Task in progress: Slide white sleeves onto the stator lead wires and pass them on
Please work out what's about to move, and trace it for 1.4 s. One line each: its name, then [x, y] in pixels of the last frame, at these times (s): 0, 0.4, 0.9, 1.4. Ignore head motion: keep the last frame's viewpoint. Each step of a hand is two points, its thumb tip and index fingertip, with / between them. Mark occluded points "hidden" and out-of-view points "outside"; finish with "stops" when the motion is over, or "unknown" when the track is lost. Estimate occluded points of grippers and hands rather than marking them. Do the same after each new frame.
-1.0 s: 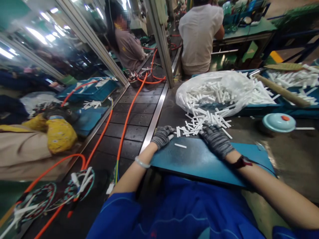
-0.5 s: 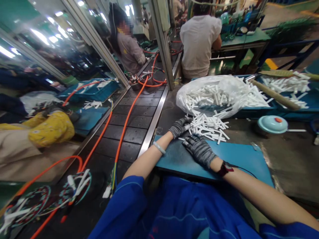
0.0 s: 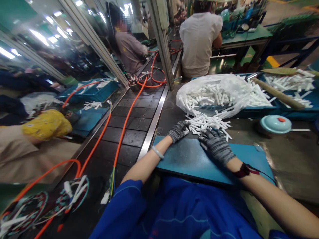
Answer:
left hand: [188, 132]/[190, 124] [189, 139]/[188, 125] [198, 136]/[194, 119] [187, 136]/[185, 121]
right hand: [201, 142]/[199, 138] [221, 147]/[226, 138] [219, 142]/[216, 136] [213, 156]/[210, 146]

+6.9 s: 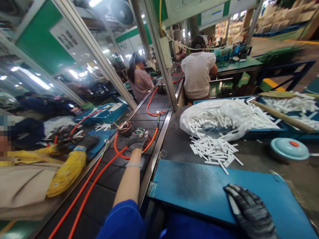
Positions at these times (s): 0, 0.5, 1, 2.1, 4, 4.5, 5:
stator with orange cable and green circuit board: [140, 138] hidden hidden [200, 173] stops
right hand: [235, 197]/[225, 187] [233, 196]/[226, 186] [233, 194]/[227, 187] [216, 175]/[217, 173] [229, 183]/[232, 179] [228, 183]/[232, 181] [229, 184]/[233, 182]

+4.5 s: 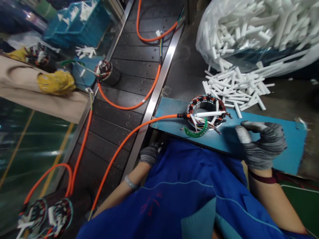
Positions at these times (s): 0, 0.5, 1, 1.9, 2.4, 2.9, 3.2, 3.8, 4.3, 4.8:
short white sleeve: [238, 110] [238, 110] [238, 110] [238, 110] [237, 111] [248, 123] [235, 127] [230, 128] [235, 139] [228, 142]
right hand: [236, 127]/[242, 125] [236, 127]/[241, 126] [238, 124]/[238, 122] [232, 127]/[232, 121] [235, 113]/[241, 111] [249, 129]/[246, 121] [240, 129]/[234, 123] [237, 133]/[231, 127] [244, 141]/[236, 136] [233, 143]/[227, 138]

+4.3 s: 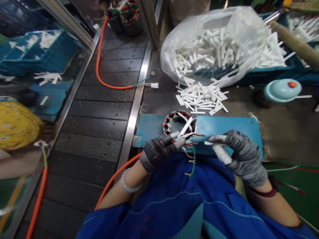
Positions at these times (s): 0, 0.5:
right hand: [216, 143]/[210, 140] [209, 147]/[204, 143]

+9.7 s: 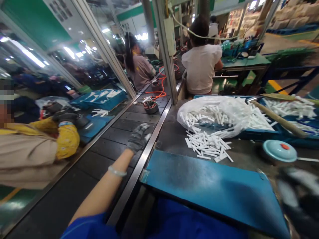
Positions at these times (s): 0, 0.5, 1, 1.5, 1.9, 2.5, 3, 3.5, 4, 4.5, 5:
stator with orange cable: [151, 106] [148, 105] [146, 125] [171, 160] [189, 162] [187, 172] [189, 176] [188, 175] [187, 175] [188, 177] [188, 177]
left hand: [149, 133]/[151, 128] [155, 112]/[153, 104] [152, 131]/[148, 126] [180, 171]/[180, 156] [173, 144]/[182, 137] [168, 176]/[176, 156] [195, 183]/[196, 179] [187, 178]/[187, 178] [186, 179]/[188, 178] [184, 180]/[182, 183] unknown

